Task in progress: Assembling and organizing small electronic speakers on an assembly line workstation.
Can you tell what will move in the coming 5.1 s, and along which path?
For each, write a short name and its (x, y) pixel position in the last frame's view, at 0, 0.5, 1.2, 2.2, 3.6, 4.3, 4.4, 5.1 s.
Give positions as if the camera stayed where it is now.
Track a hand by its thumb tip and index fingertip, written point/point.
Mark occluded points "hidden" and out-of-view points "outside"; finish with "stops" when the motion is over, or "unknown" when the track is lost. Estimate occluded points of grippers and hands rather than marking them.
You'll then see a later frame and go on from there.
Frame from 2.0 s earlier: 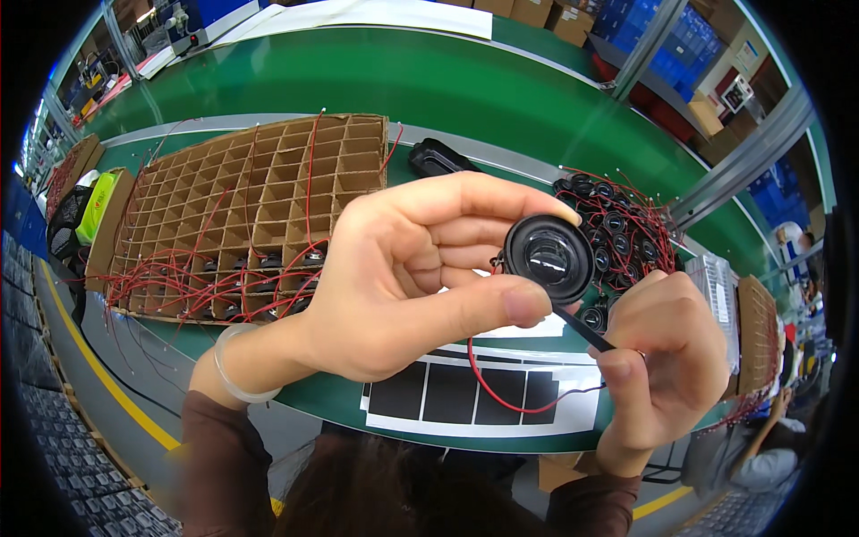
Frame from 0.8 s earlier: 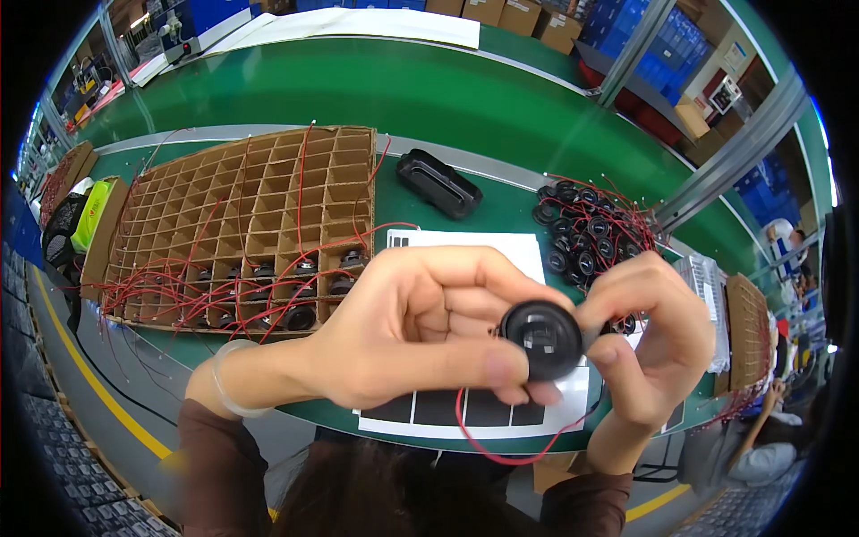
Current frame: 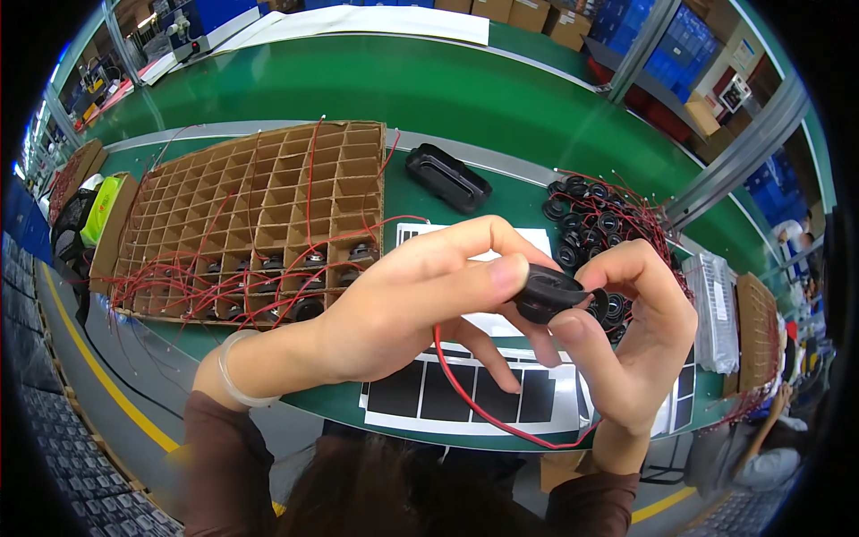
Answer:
round black speaker with red wire: (548, 294) (520, 239) (533, 281) (539, 294) (537, 322) (444, 138) (428, 122) (536, 268)
long black adhesive strip: (595, 298) (557, 309) (582, 310) (576, 305) (600, 286) (509, 192) (474, 122) (568, 272)
left hand: (528, 266)/(556, 273) (517, 271)/(529, 214) (530, 302)/(543, 248) (543, 273)/(554, 281) (513, 350)/(564, 245) (390, 112)/(460, 124) (369, 98)/(445, 114) (510, 245)/(522, 263)
right hand: (553, 336)/(586, 291) (564, 321)/(587, 321) (601, 310)/(612, 302) (593, 308)/(601, 302) (595, 241)/(609, 206) (575, 295)/(581, 299) (569, 336)/(571, 334) (524, 306)/(574, 237)

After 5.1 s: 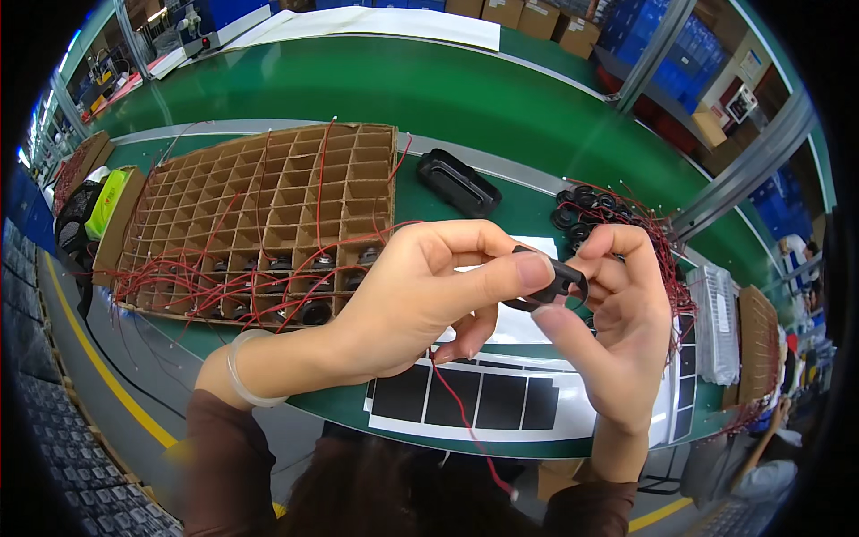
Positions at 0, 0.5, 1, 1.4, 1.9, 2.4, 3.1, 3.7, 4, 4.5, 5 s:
round black speaker with red wire: (548, 279) (555, 273) (556, 266) (528, 253) (522, 220) (530, 237) (546, 294) (550, 281) (557, 302) (558, 322) (563, 309)
long black adhesive strip: (580, 285) (542, 335) (538, 341) (569, 282) (592, 271) (575, 311) (602, 314) (604, 315) (606, 323) (606, 330) (599, 308)
left hand: (524, 257)/(534, 273) (527, 215)/(550, 296) (528, 204)/(549, 281) (519, 312)/(531, 210) (517, 224)/(525, 204) (522, 249)/(535, 214) (563, 312)/(554, 262) (541, 295)/(549, 228) (545, 321)/(551, 249) (555, 329)/(565, 276) (542, 245)/(574, 301)
right hand: (535, 317)/(587, 250) (562, 299)/(590, 260) (562, 296)/(588, 274) (570, 287)/(592, 264) (593, 301)/(619, 261) (594, 341)/(601, 343) (616, 299)/(619, 306) (611, 325)/(627, 308) (613, 324)/(626, 309) (610, 331)/(617, 313) (588, 310)/(597, 317)

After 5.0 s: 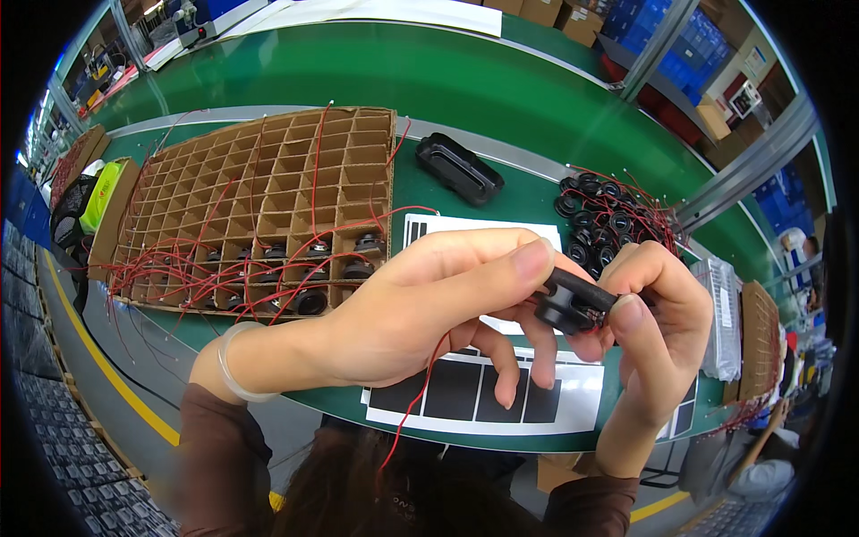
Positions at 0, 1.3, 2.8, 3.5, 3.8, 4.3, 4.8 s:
round black speaker with red wire: (573, 301) (559, 279) (558, 257) (571, 269) (573, 263) (538, 221) (555, 249)
long black adhesive strip: (611, 301) (600, 317) (603, 294) (610, 292) (606, 283) (600, 264) (602, 276)
left hand: (554, 229)/(583, 291) (540, 345)/(556, 220) (555, 232)/(557, 229) (544, 227)/(564, 224) (548, 245)/(564, 234) (526, 232)/(542, 183) (541, 258)/(561, 232)
right hand: (599, 302)/(607, 310) (592, 323)/(607, 316) (626, 298)/(627, 296) (608, 306)/(619, 291) (584, 292)/(614, 289) (592, 261)/(636, 206) (589, 285)/(617, 267)

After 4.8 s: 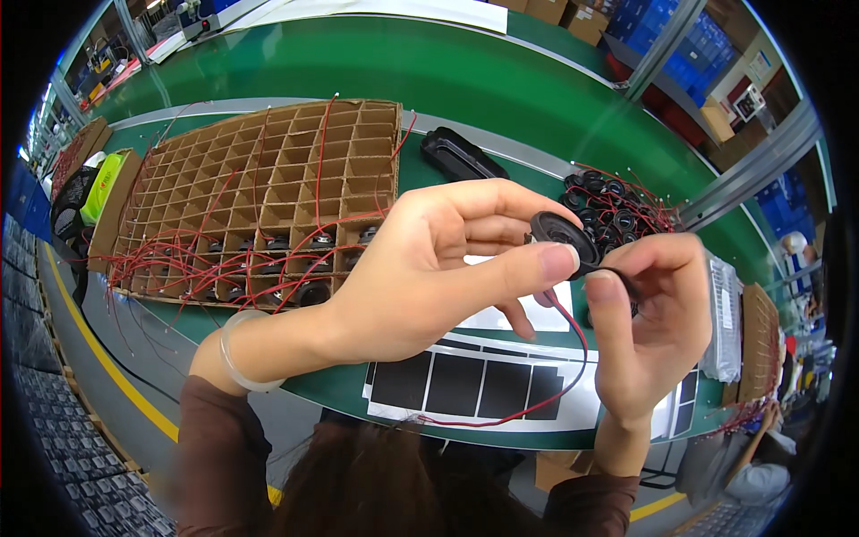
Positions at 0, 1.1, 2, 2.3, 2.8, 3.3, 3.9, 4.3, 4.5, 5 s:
round black speaker with red wire: (564, 243) (561, 230) (579, 274) (570, 287) (551, 220) (563, 246) (573, 286) (578, 303) (575, 310) (575, 299)
long black adhesive strip: (611, 271) (592, 295) (612, 308) (609, 318) (594, 265) (593, 311) (618, 321) (626, 323) (623, 324) (623, 304)
left hand: (552, 252)/(569, 227) (563, 217)/(566, 204) (571, 247)/(574, 240) (564, 342)/(583, 249) (543, 278)/(557, 164) (545, 321)/(568, 195) (564, 348)/(585, 236) (567, 378)/(584, 248) (546, 384)/(581, 246) (551, 369)/(589, 247)
right hand: (596, 280)/(625, 263) (586, 336)/(625, 328) (612, 320)/(630, 301) (598, 337)/(624, 320) (590, 286)/(656, 210) (572, 359)/(620, 331) (628, 314)/(643, 294) (632, 319)/(646, 298) (625, 328)/(640, 302) (625, 317)/(637, 286)

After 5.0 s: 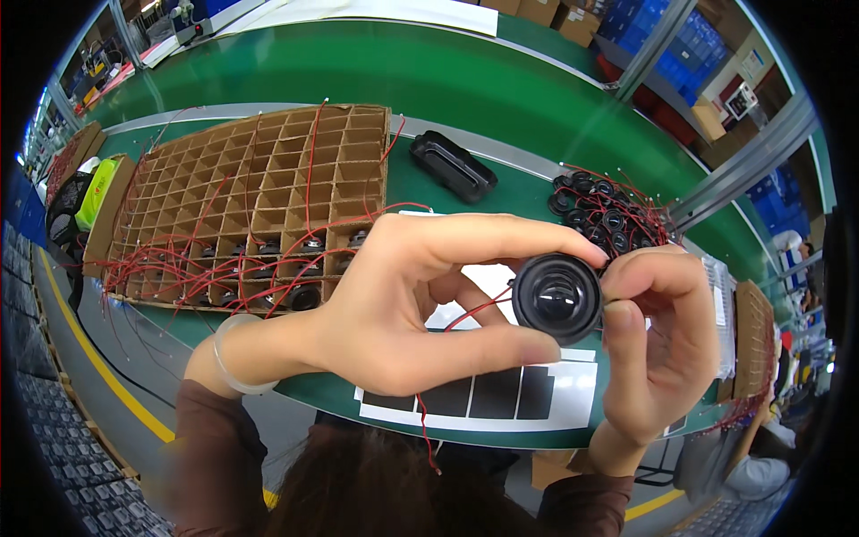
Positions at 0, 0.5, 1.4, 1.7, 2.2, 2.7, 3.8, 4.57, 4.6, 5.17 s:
round black speaker with red wire: (557, 297) (556, 276) (560, 296) (556, 297) (557, 280) (563, 306) (582, 302) (608, 320) (604, 317) (534, 357)
long black adhesive strip: (605, 301) (606, 276) (606, 298) (587, 315) hidden hidden hidden hidden hidden hidden
left hand: (534, 365)/(571, 246) (557, 246)/(570, 237) (562, 281)/(575, 255) (566, 292)/(571, 252) (520, 340)/(532, 189) (522, 359)/(585, 243) (537, 361)/(574, 214) (535, 385)/(590, 249) (536, 391)/(593, 251) (519, 304)/(539, 302)
right hand: (607, 313)/(619, 283) (636, 286)/(639, 271) (611, 297)/(627, 282) (590, 332)/(610, 293) (567, 334)/(607, 278) (599, 338)/(607, 260) (558, 376)/(624, 260) (560, 398)/(648, 278) (557, 398)/(648, 278) (528, 406)/(574, 301)

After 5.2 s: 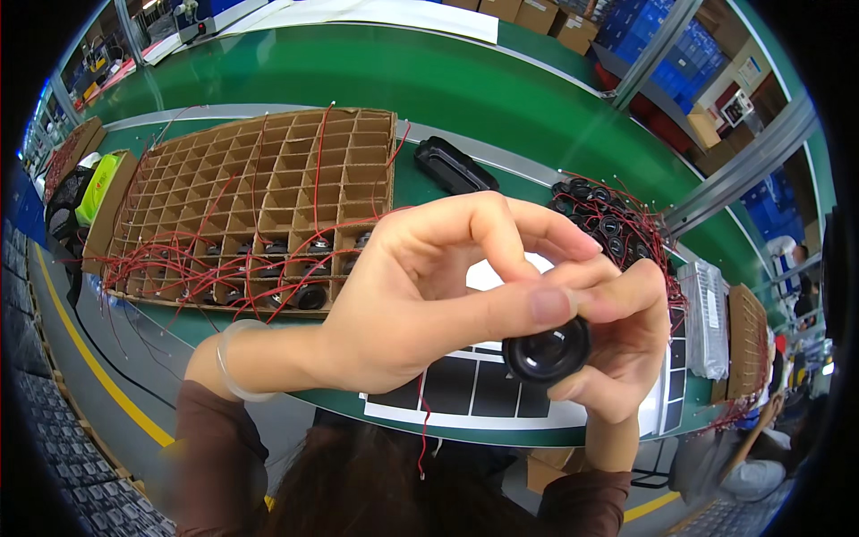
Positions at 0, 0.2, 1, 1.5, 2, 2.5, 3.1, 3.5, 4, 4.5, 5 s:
round black speaker with red wire: (546, 348) (588, 344) (579, 345) (565, 293) (551, 297) (516, 418) (509, 412) (508, 411) (556, 367) (565, 393) (566, 400)
small black adhesive patch: hidden hidden hidden hidden hidden hidden hidden (547, 373) (594, 390) (586, 414) (586, 417)
left hand: (535, 298)/(552, 297) (523, 277)/(559, 301) (535, 360)/(602, 289) (561, 268)/(579, 272) (546, 269)/(565, 297) (500, 434)/(525, 411) (500, 428)/(515, 409) (503, 427)/(514, 410) (546, 363)/(567, 346) (548, 385)/(576, 373) (546, 395)/(578, 376)
right hand: (537, 396)/(580, 297) (553, 405)/(604, 297) (634, 332)/(608, 299) (565, 318)/(604, 237) (757, 285)/(752, 204) (584, 368)/(586, 352) (557, 375)/(563, 372) (558, 374)/(564, 370) (606, 386)/(602, 380) (592, 418)/(598, 403) (590, 421)/(600, 410)

